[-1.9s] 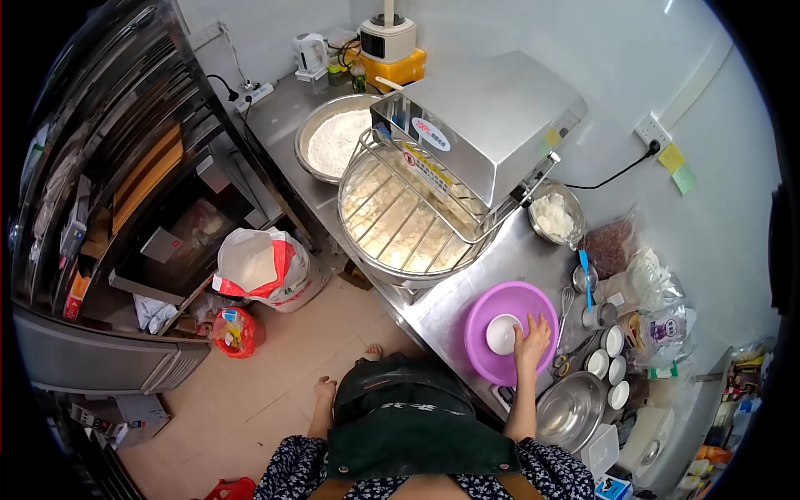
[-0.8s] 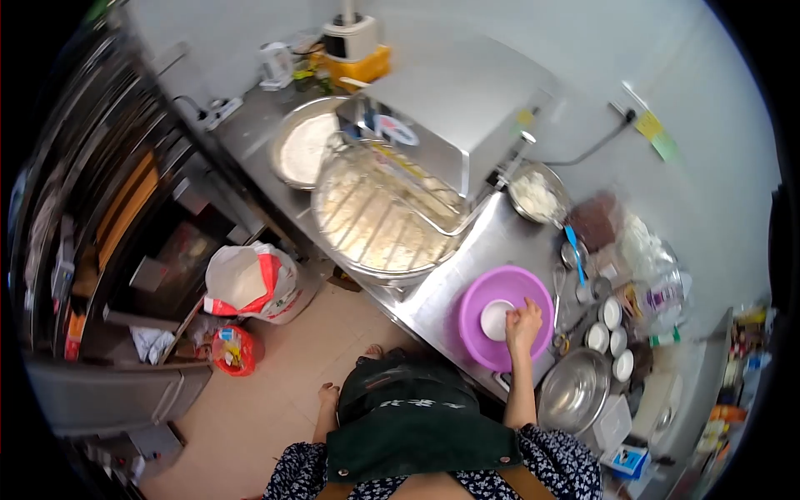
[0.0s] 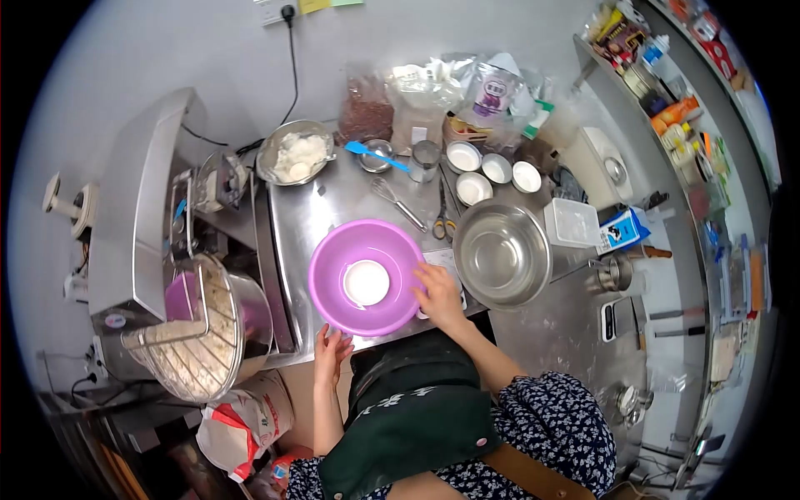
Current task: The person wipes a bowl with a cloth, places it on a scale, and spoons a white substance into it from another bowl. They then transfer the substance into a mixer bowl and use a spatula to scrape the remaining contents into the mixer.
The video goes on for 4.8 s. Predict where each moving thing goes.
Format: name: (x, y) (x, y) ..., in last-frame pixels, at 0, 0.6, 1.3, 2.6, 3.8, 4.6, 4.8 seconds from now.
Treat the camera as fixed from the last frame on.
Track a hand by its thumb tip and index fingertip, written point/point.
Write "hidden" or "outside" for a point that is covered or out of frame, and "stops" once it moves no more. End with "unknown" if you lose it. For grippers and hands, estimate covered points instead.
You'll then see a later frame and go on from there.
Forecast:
purple plastic basin: (368, 278) (369, 277) (572, 335) (574, 317) (569, 299) stops
gray and blue cloth: (540, 155) (540, 155) (540, 155) (540, 155) (540, 155) (563, 175) (573, 181)
left hand: (337, 332)/(330, 325) (338, 324)/(338, 314) (540, 344)/(542, 337) (409, 319)/(402, 295) (423, 348)/(427, 343) (392, 355)/(385, 350) (387, 336)/(382, 331)
right hand: (417, 288)/(416, 271) (484, 333)/(488, 324) (631, 355)/(624, 341) (568, 316)/(575, 301) (481, 352)/(470, 344) (564, 190)/(575, 183) (584, 190)/(589, 184)

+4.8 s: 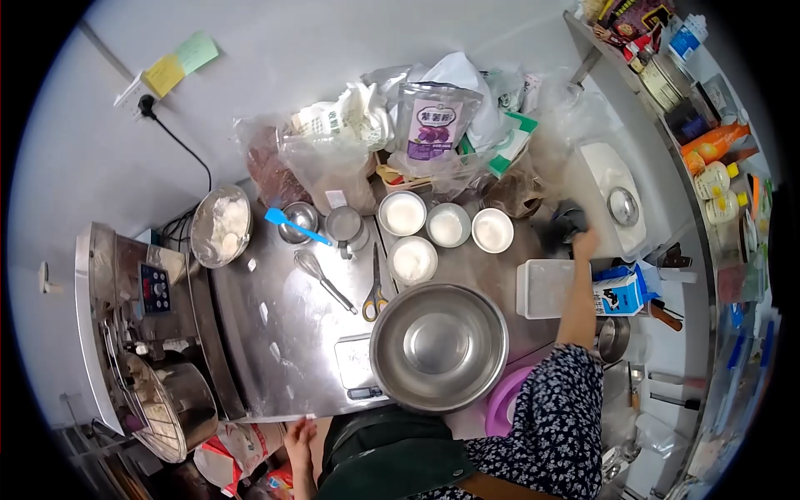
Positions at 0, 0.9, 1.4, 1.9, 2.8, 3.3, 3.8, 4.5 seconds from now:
gray and blue cloth: (564, 224) (354, 356) (341, 377) (522, 259) (547, 227) stops
white digital kitchen scale: (358, 369) (358, 369) (358, 369) (358, 369) (358, 369) (361, 368) (292, 357) (272, 347)
left hand: (306, 426)/(305, 418) (329, 342)/(342, 346) (319, 360)/(334, 368) (357, 367)/(352, 338) (280, 251)/(278, 248) (328, 363)/(331, 358) (281, 368)/(271, 357) (217, 278)/(218, 267)
right hand: (580, 233)/(588, 224) (348, 389)/(336, 379) (353, 411)/(337, 397) (529, 270)/(531, 271) (421, 376)/(417, 358) (374, 410)/(387, 385) (310, 388)/(314, 362) (301, 365)/(298, 352)

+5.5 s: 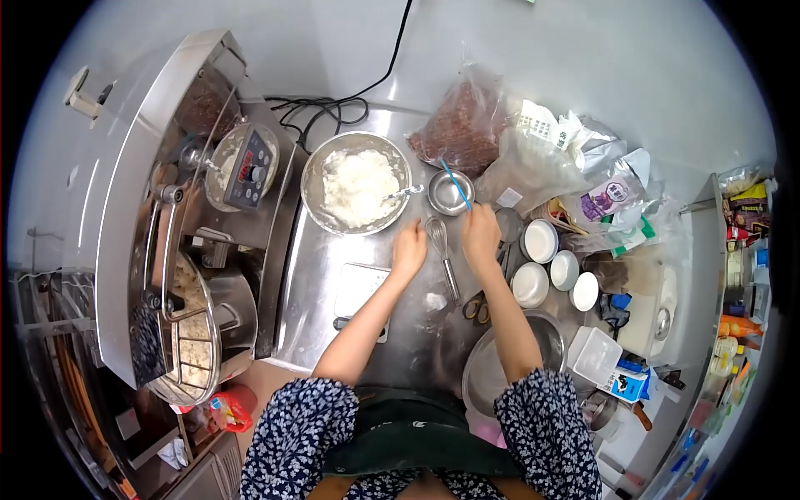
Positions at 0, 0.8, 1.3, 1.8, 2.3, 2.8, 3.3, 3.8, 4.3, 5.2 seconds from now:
small steel bowl: (450, 192) (400, 279) (367, 304) (361, 294) stops
blue silicone spatula: (458, 186) (494, 285) (427, 284) (420, 296) stops
metal spoon: (398, 195) (398, 195) (398, 195) (398, 195) (398, 195) (398, 195) (397, 193) (379, 190) (379, 215) (373, 222)
left hand: (419, 228)/(421, 226) (375, 282)/(378, 284) (334, 313)/(331, 307) (329, 332)/(330, 311) (309, 340)/(309, 320) (308, 266)/(310, 255) (333, 236)/(328, 231) (330, 230)/(322, 224) (334, 232)/(327, 227) (336, 234)/(328, 227)
right hand: (470, 213)/(471, 212) (496, 319)/(498, 311) (432, 313)/(439, 302) (389, 333)/(387, 322) (373, 349)/(368, 335) (370, 348)/(364, 339) (411, 186)/(419, 188) (396, 208)/(393, 198) (409, 242)/(398, 228) (400, 232)/(394, 236)

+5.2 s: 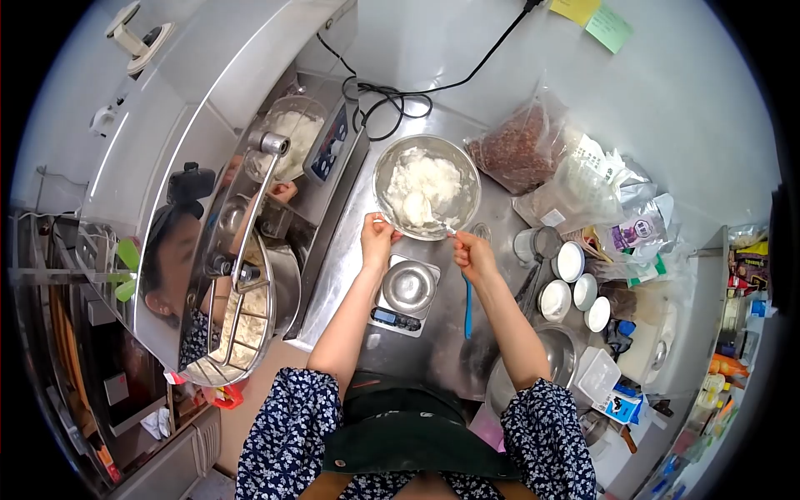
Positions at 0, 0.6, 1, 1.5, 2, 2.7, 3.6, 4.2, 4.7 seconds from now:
steel bowl of white paste: (426, 186) (426, 191) (426, 191) (426, 191) (426, 191) (426, 191) (428, 198) (442, 195) (442, 200)
metal spoon: (434, 219) (448, 230) (425, 296) (418, 303) (422, 300) (456, 229) (461, 199) (433, 224) (434, 278)
left hand: (392, 224)/(385, 216) (354, 288)/(352, 270) (335, 337)/(333, 322) (331, 347)/(329, 331) (336, 344)/(335, 323) (347, 295)/(348, 271) (388, 238)/(371, 221) (393, 231)/(376, 213) (359, 273)/(345, 250)
right hand: (459, 233)/(451, 235) (471, 247)/(461, 247) (446, 326)/(447, 315) (442, 338)/(437, 331) (446, 339)/(441, 331) (487, 256)/(479, 254) (474, 231)/(473, 223) (460, 236)/(452, 236) (463, 325)/(457, 312)

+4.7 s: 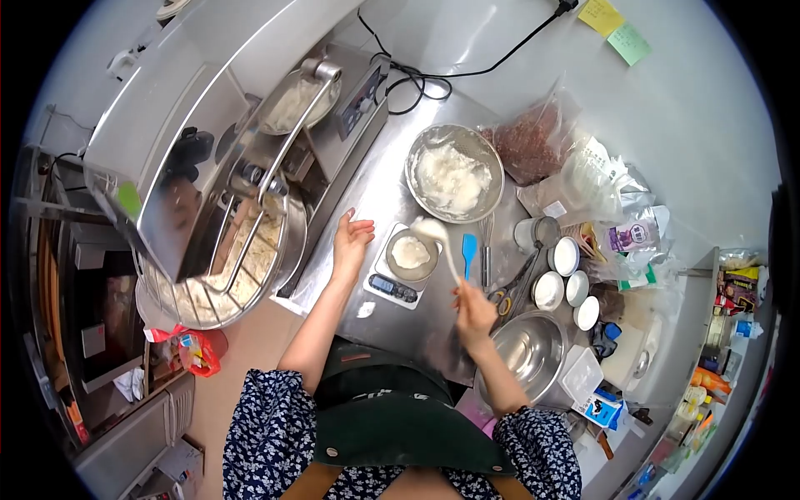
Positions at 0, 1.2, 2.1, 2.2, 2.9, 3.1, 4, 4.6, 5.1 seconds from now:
metal spoon: (441, 244) (452, 254) (439, 256) (443, 250) (463, 204) (453, 204) (426, 268) (433, 264) (444, 263)
left hand: (365, 233)/(354, 210) (346, 260)/(337, 233) (358, 242)/(351, 215) (364, 236)/(356, 209) (421, 197)/(396, 187) (423, 196)/(398, 184) (348, 280)/(340, 250) (353, 301)/(353, 270) (314, 397)/(327, 368)
right hand: (465, 294)/(461, 279) (463, 301)/(463, 290) (466, 289)/(459, 284) (476, 279)/(468, 275) (477, 231)/(475, 226) (473, 216)/(473, 221) (445, 313)/(444, 301) (450, 307)/(448, 295) (460, 305)/(461, 294)

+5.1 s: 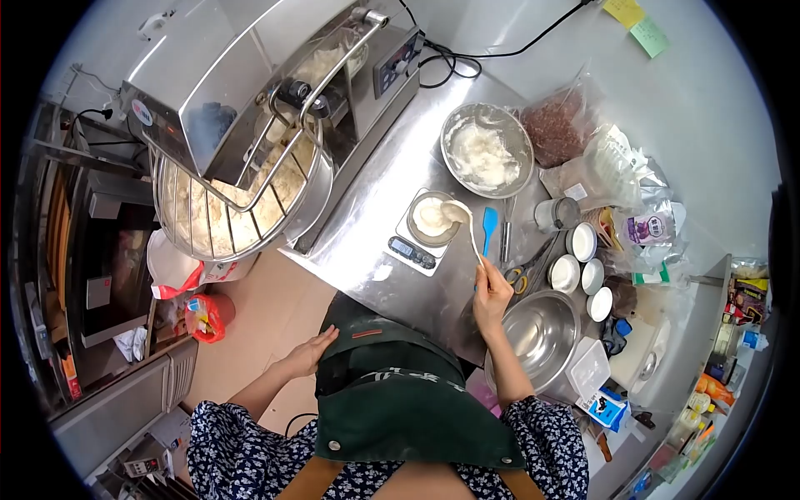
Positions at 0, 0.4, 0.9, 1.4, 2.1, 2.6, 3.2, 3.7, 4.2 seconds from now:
metal spoon: (468, 225) (457, 227) (500, 172) (502, 180) stops
left hand: (320, 360)/(336, 330) (312, 372)/(309, 368) (319, 338)/(324, 342) (340, 341)/(325, 359) (347, 342)/(338, 349) (315, 345)/(313, 349) (283, 353)/(283, 354) (282, 354)/(285, 355) (292, 348)/(297, 347)
right hand: (480, 268)/(482, 257) (473, 268)/(473, 258) (519, 191)/(513, 191) (490, 267)/(496, 268) (426, 337)/(425, 329) (452, 379)/(457, 374) (389, 433)/(389, 423) (390, 439)/(387, 427) (404, 436)/(404, 423)

